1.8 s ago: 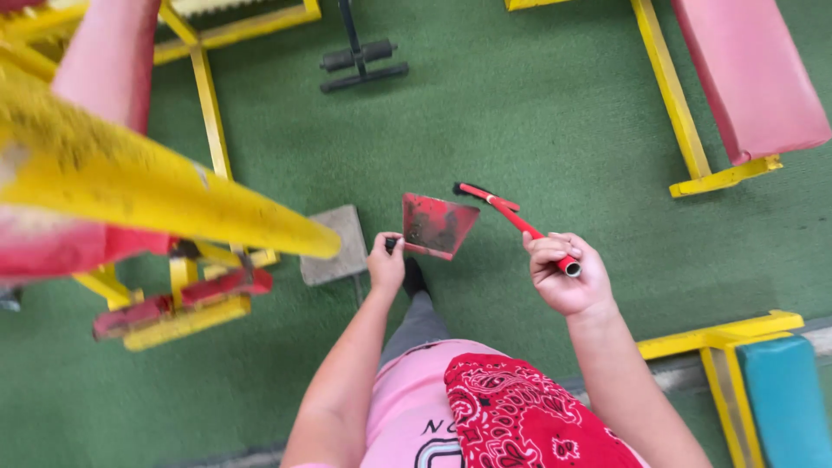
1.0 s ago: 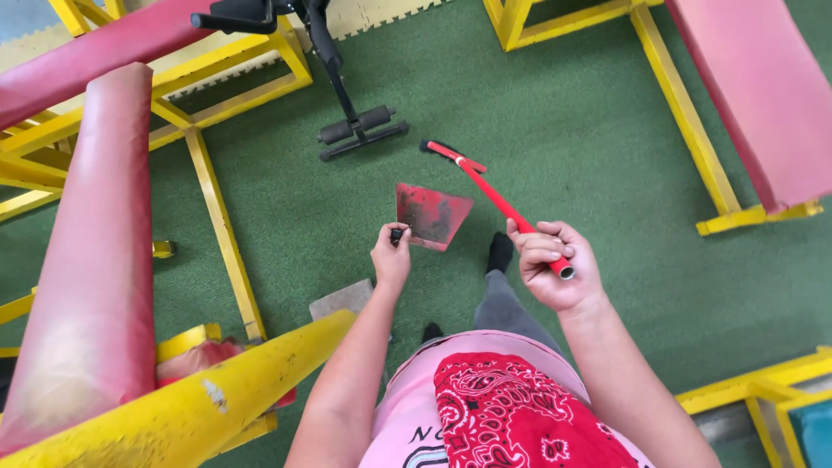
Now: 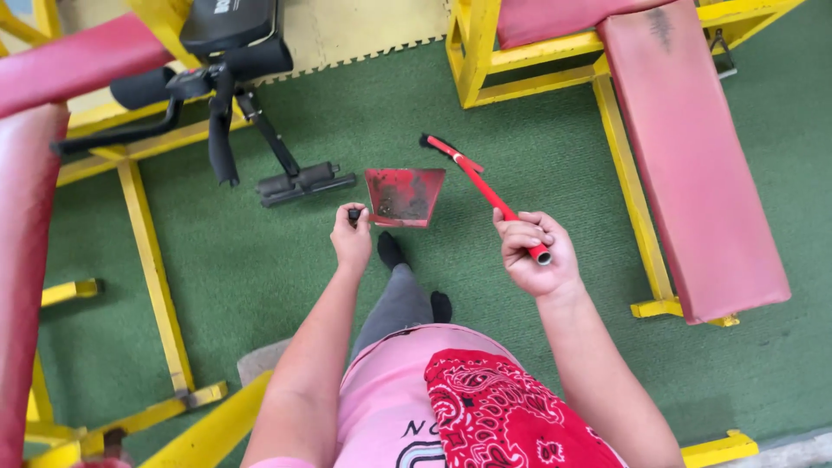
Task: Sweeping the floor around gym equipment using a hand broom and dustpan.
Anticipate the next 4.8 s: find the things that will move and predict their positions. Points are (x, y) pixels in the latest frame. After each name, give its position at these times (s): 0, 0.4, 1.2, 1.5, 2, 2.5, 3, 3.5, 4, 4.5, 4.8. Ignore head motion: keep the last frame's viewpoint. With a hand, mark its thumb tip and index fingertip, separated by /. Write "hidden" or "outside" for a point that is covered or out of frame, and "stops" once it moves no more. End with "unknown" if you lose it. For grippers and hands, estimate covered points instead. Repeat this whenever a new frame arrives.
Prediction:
red long-handled dustpan: (403, 198) (412, 147) (454, 97) (463, 90) (457, 92) (455, 93) (439, 87) (407, 77) (406, 84) (406, 96) (393, 82)
red broom with black bristles: (482, 189) (508, 118) (577, 72) (605, 57) (523, 82) (567, 72) (461, 31) (451, 55) (455, 17) (470, 89) (450, 37)
left hand: (365, 212)/(362, 209) (381, 152)/(377, 149) (431, 116)/(428, 110) (442, 116)/(440, 111) (448, 115)/(445, 109) (444, 115)/(438, 112) (412, 115)/(408, 114) (408, 108)/(400, 104) (417, 110)/(409, 100) (409, 121)/(407, 116) (371, 106)/(369, 100)
right hand: (523, 214)/(504, 208) (529, 144)/(519, 144) (613, 96)/(620, 94) (608, 94)/(610, 91) (575, 112)/(564, 111) (570, 110)/(572, 110) (534, 58)/(521, 53) (495, 97)/(486, 85) (506, 46)/(496, 37) (547, 95)/(531, 94) (522, 50)/(511, 45)

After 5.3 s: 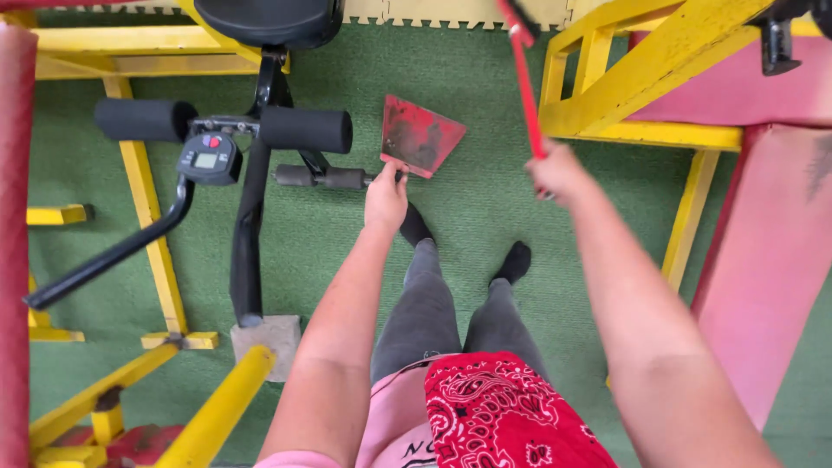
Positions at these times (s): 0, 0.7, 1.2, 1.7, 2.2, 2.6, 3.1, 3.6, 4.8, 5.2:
red long-handled dustpan: (419, 137) (389, 118) (371, 125) (377, 121) (382, 140) (428, 187) (476, 298) (477, 387) (404, 467) (320, 425)
red broom with black bristles: (528, 94) (452, 72) (430, 151) (377, 90) (443, 169) (544, 211) (572, 304) (552, 420) outside outside
left hand: (402, 178)/(401, 170) (379, 164)/(374, 152) (376, 160)/(366, 152) (367, 158)/(360, 152) (400, 185)/(396, 182) (435, 245)/(431, 244) (472, 349)/(468, 346) (490, 439)/(485, 439) outside outside
right hand: (530, 165)/(534, 138) (487, 158)/(489, 119) (521, 208)/(506, 176) (434, 174)/(423, 139) (513, 251)/(506, 240) (599, 230)/(588, 230) (587, 306)/(598, 306) (571, 420)/(581, 421) outside outside

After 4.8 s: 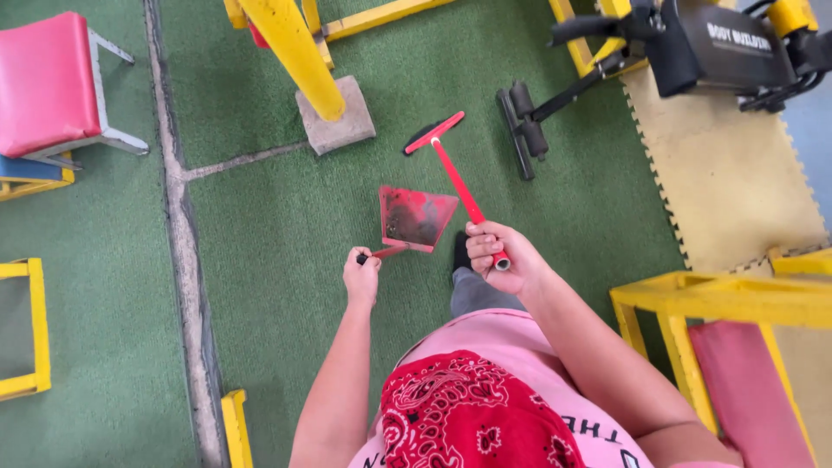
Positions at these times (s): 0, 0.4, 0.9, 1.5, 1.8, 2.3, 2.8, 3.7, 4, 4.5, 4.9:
red long-handled dustpan: (415, 218) (435, 132) (444, 55) outside outside outside outside outside outside outside outside
red broom with black bristles: (455, 179) (480, 71) outside outside outside outside outside outside outside outside outside
left hand: (375, 263)/(371, 260) (394, 179)/(389, 175) (402, 80)/(397, 74) outside outside outside outside outside stops
right hand: (475, 229)/(483, 234) (495, 125)/(501, 124) (514, 32)/(511, 32) outside outside outside outside outside outside outside outside

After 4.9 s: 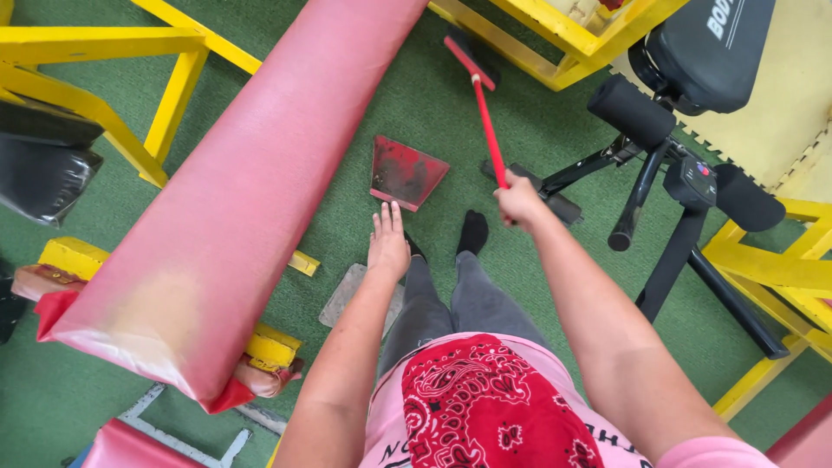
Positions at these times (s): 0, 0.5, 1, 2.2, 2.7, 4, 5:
red long-handled dustpan: (407, 174) (403, 177) (396, 179) (441, 402) outside outside outside
red broom with black bristles: (489, 126) (466, 211) (453, 204) (478, 424) outside outside outside
left hand: (405, 245)/(391, 201) (409, 226)/(396, 203) (396, 223)/(389, 216) (451, 418)/(446, 417) outside outside outside
right hand: (496, 197)/(497, 173) (525, 276)/(518, 252) (467, 270)/(466, 251) (501, 430)/(490, 406) outside outside outside

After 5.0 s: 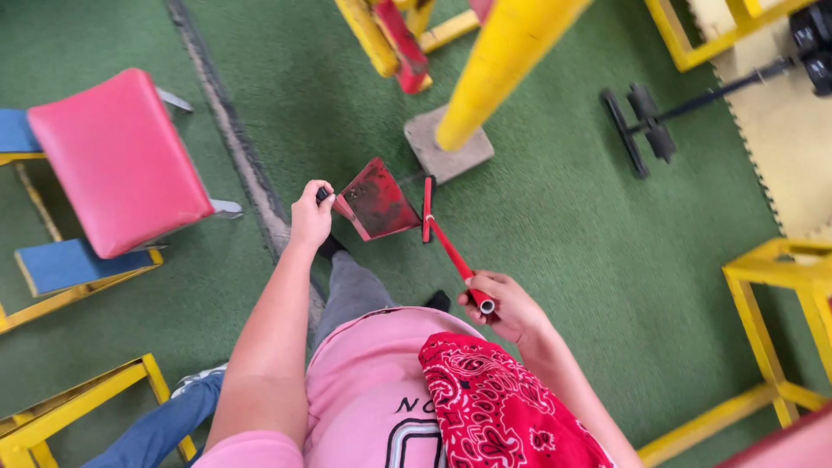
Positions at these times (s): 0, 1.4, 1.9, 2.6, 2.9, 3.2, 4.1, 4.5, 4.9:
red long-handled dustpan: (376, 202) outside outside outside outside outside outside outside outside
red broom with black bristles: (447, 247) outside outside outside outside outside outside outside outside
left hand: (332, 194)/(327, 188) outside outside outside outside outside outside outside outside
right hand: (473, 281)/(468, 286) outside outside outside outside outside outside outside outside

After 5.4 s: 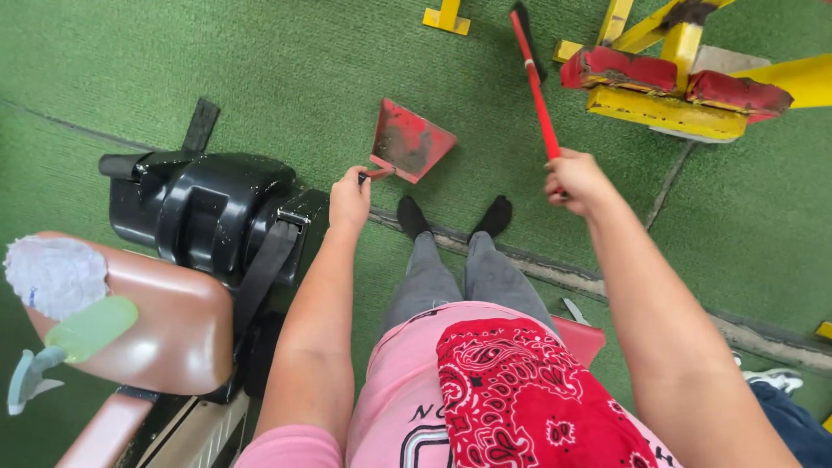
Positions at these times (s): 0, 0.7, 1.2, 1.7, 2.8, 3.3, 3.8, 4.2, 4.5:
red long-handled dustpan: (410, 142) (358, 154) (352, 126) (330, 47) (314, 116) (317, 119) (309, 127) (311, 139) (330, 153)
red broom with black bristles: (539, 104) (419, 168) (376, 77) outside (389, 121) (396, 140) (357, 170) (397, 182) (468, 196)
left hand: (368, 178)/(364, 170) (360, 189)/(351, 179) (331, 162)/(325, 157) (311, 113)/(307, 107) (309, 159)/(306, 148) (306, 163)/(301, 148) (302, 169)/(297, 156) (280, 169)/(281, 160) (311, 183)/(313, 172)
right hand: (547, 167)/(542, 154) (468, 243)/(462, 215) (439, 144)/(426, 122) outside (405, 201)/(409, 176) (460, 216)/(453, 191) (381, 243)/(389, 211) (444, 271)/(438, 245) (454, 253)/(458, 248)

